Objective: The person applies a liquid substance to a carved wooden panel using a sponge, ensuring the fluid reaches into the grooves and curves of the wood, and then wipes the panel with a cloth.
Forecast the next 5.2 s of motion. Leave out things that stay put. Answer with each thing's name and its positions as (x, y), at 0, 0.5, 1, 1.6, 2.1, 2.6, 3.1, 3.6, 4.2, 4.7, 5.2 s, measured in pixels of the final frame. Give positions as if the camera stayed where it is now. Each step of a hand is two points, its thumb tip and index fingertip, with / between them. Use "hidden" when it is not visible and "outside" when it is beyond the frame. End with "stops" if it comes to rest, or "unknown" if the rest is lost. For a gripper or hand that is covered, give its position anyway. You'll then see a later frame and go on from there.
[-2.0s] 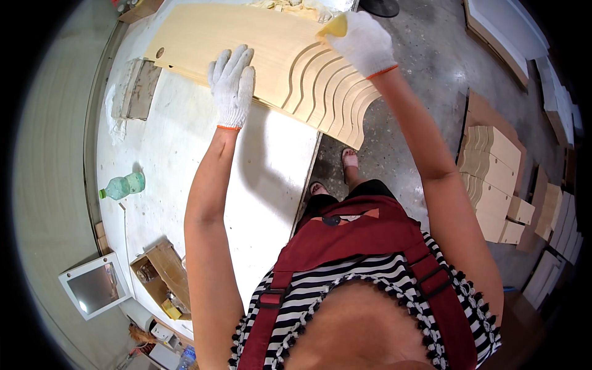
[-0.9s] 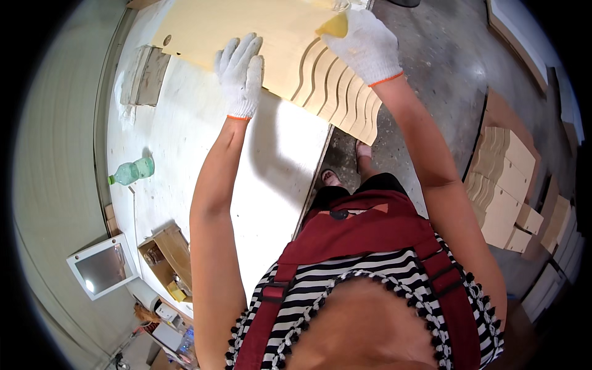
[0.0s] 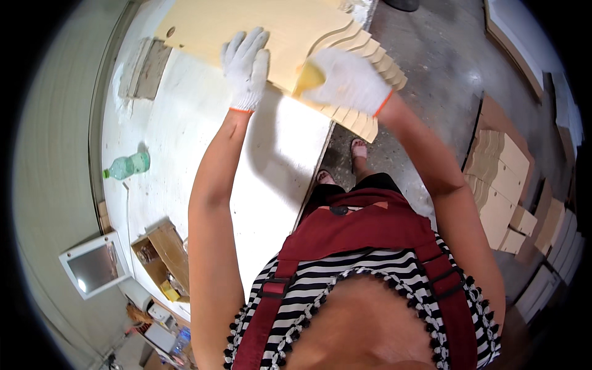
yellow sponge: (309, 79) (402, 47) (395, 30) (396, 56) (404, 51) (411, 75) (413, 81) (410, 125) (373, 151) (355, 142) (366, 122)
left hand: (268, 50)/(268, 35) (262, 52)/(263, 36) (258, 54)/(261, 38) (254, 56)/(257, 39) (252, 58)/(254, 40) (253, 55)/(257, 39) (253, 56)/(259, 39) (253, 52)/(259, 36) (259, 55)/(261, 40) (257, 58)/(259, 41) (265, 49)/(267, 35)
right hand: (308, 89)/(317, 70) (396, 48)/(403, 38) (385, 32)/(394, 28) (396, 60)/(401, 46) (403, 58)/(407, 43) (410, 81)/(416, 65) (414, 80)/(419, 69) (405, 131)/(416, 112) (371, 161)/(379, 139) (350, 155)/(357, 129) (361, 129)/(371, 104)

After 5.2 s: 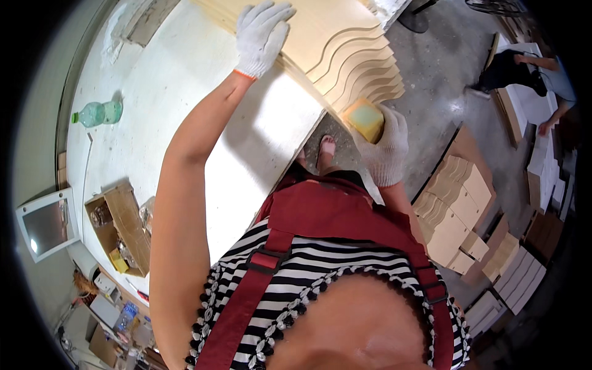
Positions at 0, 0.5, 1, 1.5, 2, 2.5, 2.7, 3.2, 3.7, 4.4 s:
yellow sponge: (364, 119) (310, 93) (321, 70) (336, 61) (363, 40) (340, 51) (321, 94) (383, 31) (344, 42) (376, 30)
right hand: (356, 125)/(375, 104) (313, 102)/(319, 75) (317, 78)/(330, 57) (337, 67)/(342, 44) (353, 47)/(366, 35) (333, 52)/(345, 47) (322, 91)/(332, 75) (378, 25)/(386, 26) (336, 41)/(346, 38) (366, 27)/(379, 27)

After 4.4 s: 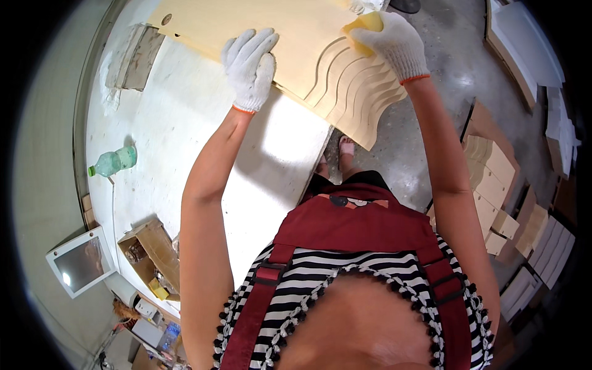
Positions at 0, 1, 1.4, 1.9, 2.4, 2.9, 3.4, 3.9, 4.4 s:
yellow sponge: (364, 31) (327, 52) (345, 79) (311, 85) (369, 21) (437, 84) (303, 134) (188, 177) (166, 212)
pale yellow cloth: (353, 6) (353, 6) (353, 6) (353, 6) (353, 6) (353, 6) (353, 6) outside (377, 5)
left hand: (268, 55)/(275, 39) (270, 51)/(274, 36) (268, 52)/(276, 38) (267, 55)/(275, 39) (265, 55)/(275, 39) (241, 74)/(235, 50) (308, 161)/(284, 134) (186, 182)/(185, 181) (162, 210)/(162, 208)
right hand: (352, 32)/(366, 26) (320, 57)/(333, 43) (335, 97)/(343, 69) (313, 94)/(314, 70) (362, 25)/(377, 17) (446, 84)/(435, 71) (315, 152)/(306, 113) outside (392, 4)/outside

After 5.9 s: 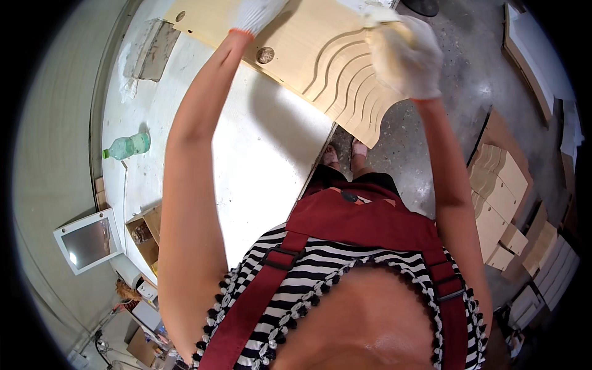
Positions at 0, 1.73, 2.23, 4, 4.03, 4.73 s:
pale yellow cloth: (388, 39) (387, 49) (348, 114) (359, 111) (360, 115) (378, 104)
right hand: (385, 35)/(391, 26) (384, 50)/(396, 33) (314, 147)/(313, 128) (340, 127)/(349, 105) (338, 134)/(345, 112) (353, 115)/(358, 99)

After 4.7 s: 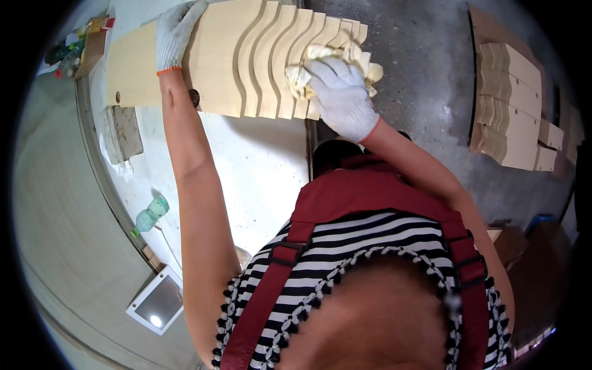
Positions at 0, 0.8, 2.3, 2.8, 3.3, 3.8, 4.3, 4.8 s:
pale yellow cloth: (331, 70) (340, 21) (343, 36) (347, 104) (355, 37) (364, 42) (368, 82) (374, 35)
left hand: (200, 6)/(200, 6) (310, 133)/(306, 111) (305, 128)/(304, 113) (299, 123)/(300, 112) (315, 134)/(320, 112) (310, 144)/(324, 122) (312, 142)/(320, 118) (315, 108)/(320, 99)
right hand: (315, 93)/(310, 75) (346, 28)/(345, 18) (351, 49)/(355, 34) (359, 134)/(350, 127) (352, 38)/(353, 18) (359, 60)/(359, 37) (360, 112)/(351, 99) (355, 43)/(356, 19)

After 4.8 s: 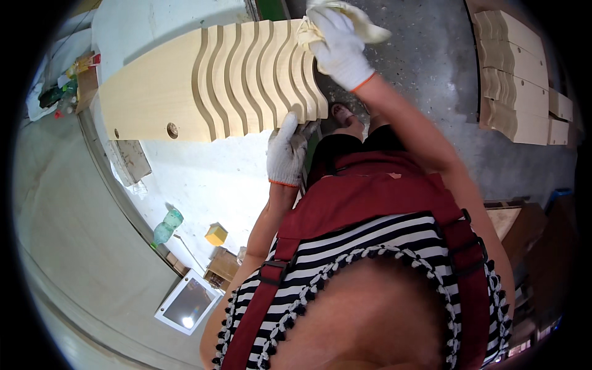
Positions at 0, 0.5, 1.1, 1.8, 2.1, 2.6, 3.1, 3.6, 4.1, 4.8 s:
pale yellow cloth: (335, 26) (354, 129) (319, 54) (327, 29) (307, 39) (344, 135) (306, 31) (328, 122) (290, 34) (307, 112)
left hand: (287, 115)/(296, 103) (280, 117)/(289, 103) (284, 118)/(290, 105) (276, 124)/(288, 104) (251, 122)/(278, 104) (255, 117)/(276, 101) (260, 119)/(280, 102) (257, 115)/(279, 97) (219, 146)/(269, 120) (201, 119)/(225, 94)
right hand: (315, 40)/(311, 14) (366, 126)/(347, 116) (324, 68)/(323, 49) (319, 33)/(312, 7) (309, 60)/(302, 28) (353, 139)/(342, 119) (307, 50)/(304, 22) (338, 144)/(314, 133) (285, 41)/(279, 8) (315, 131)/(298, 114)

